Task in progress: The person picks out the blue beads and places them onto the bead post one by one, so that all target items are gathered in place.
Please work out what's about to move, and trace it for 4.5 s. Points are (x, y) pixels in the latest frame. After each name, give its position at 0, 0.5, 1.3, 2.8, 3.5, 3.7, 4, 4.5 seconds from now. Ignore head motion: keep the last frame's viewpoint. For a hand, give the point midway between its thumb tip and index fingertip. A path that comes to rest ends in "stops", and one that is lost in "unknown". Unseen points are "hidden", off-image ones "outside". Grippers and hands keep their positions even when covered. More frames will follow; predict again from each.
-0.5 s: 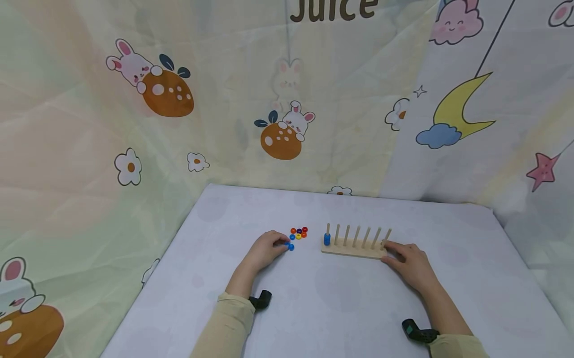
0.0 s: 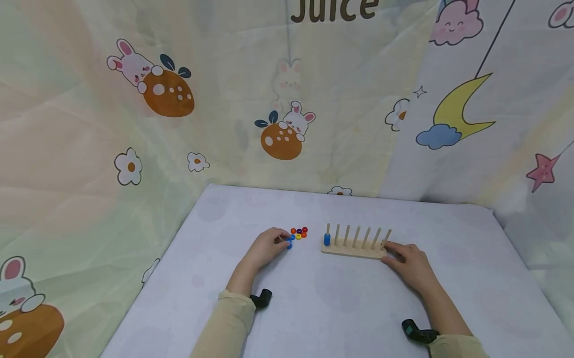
blue bead: (290, 240) (303, 227) (328, 222) (328, 234) stops
left hand: (292, 241) (307, 229) (333, 225) (329, 236) (294, 240) (293, 244) stops

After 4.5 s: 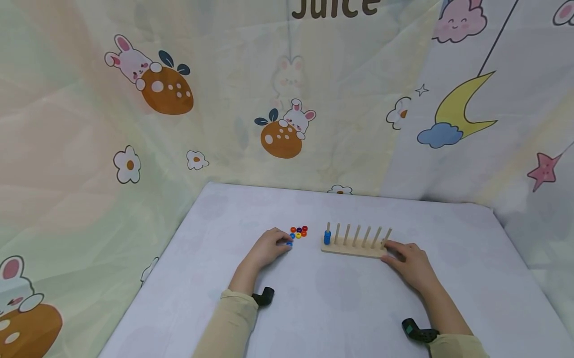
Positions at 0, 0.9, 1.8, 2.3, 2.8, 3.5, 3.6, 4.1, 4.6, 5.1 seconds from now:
blue bead: (290, 243) (295, 233) (319, 218) (328, 222) (328, 228) stops
left hand: (294, 246) (301, 236) (326, 221) (335, 224) (333, 231) (331, 232) (329, 232) (300, 231) (292, 236) (294, 238)

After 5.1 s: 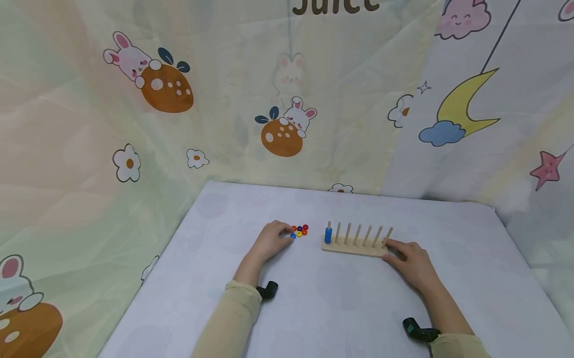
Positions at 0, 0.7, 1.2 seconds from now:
blue bead: (292, 236) (294, 231) (306, 220)
left hand: (294, 236) (297, 234) (311, 223)

